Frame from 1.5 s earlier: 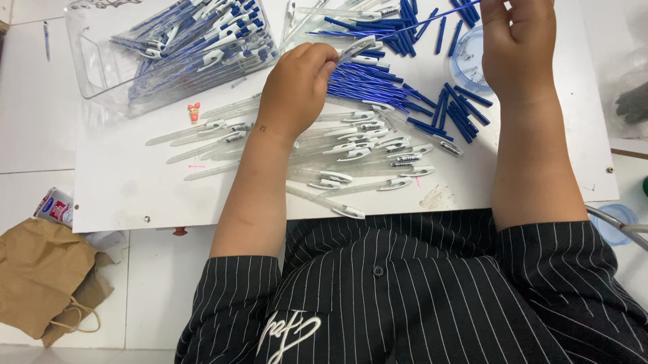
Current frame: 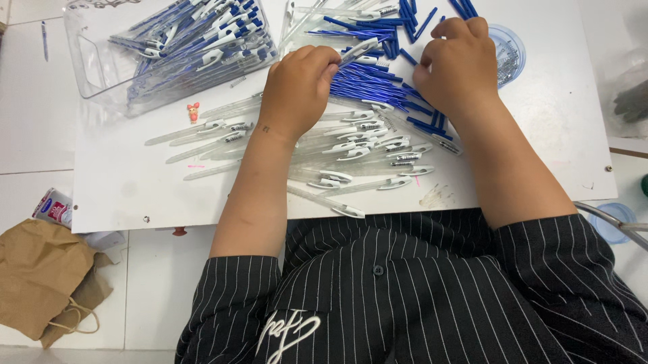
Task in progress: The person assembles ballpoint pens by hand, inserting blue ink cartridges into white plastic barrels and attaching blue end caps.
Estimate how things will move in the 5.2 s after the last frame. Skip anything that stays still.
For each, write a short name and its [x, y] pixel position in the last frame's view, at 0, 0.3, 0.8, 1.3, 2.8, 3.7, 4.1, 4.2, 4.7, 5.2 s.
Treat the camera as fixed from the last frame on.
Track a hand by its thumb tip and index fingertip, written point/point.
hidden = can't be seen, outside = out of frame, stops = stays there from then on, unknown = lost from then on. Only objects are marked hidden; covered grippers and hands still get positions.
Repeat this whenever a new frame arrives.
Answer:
clear pen barrel with white clip: [355, 51] [348, 19] [359, 46] [362, 50] [370, 61] [372, 61] hidden hidden hidden hidden
blue end cap: [409, 58] [407, 53] [404, 42] [409, 38] hidden hidden hidden hidden hidden hidden
clear pen barrel with white clip: hidden hidden hidden hidden hidden hidden hidden [261, 96] [268, 94] [274, 92]
left hand: [331, 68]/[339, 66] [329, 49]/[338, 44] [331, 58]/[341, 58] [332, 62]/[344, 60] [345, 68]/[353, 68] [346, 73]/[354, 73] [263, 18]/[271, 12] [216, 16]/[221, 3] [261, 21]/[265, 9] [262, 91]/[269, 89]
right hand: [422, 62]/[425, 62] [438, 30]/[439, 31] [425, 38]/[420, 36] [431, 34]/[425, 30] [401, 53]/[403, 36] [406, 54]/[403, 59] [421, 30]/[423, 13] [438, 23]/[440, 6] [463, 12]/[462, 5] [507, 21]/[495, 25]

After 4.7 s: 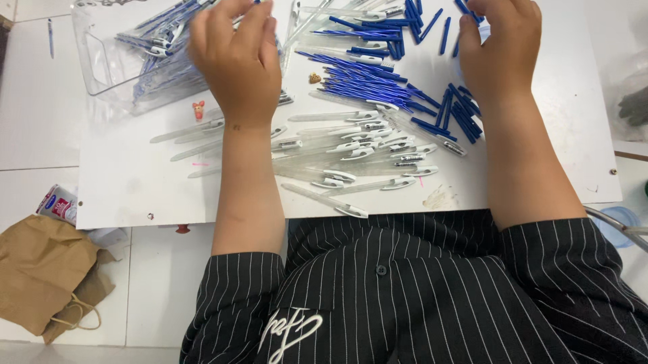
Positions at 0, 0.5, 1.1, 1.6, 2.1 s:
clear pen barrel with white clip: [272, 94] [278, 92] [329, 63] stops
left hand: [267, 21]/[272, 9] [266, 91]/[273, 89] [322, 67]/[323, 61] [326, 70]/[328, 62] [329, 73]/[328, 63]
right hand: [469, 15]/[468, 8] [512, 25]/[499, 29] [473, 54]/[473, 51] [486, 53]/[476, 43] [487, 53]/[479, 45]

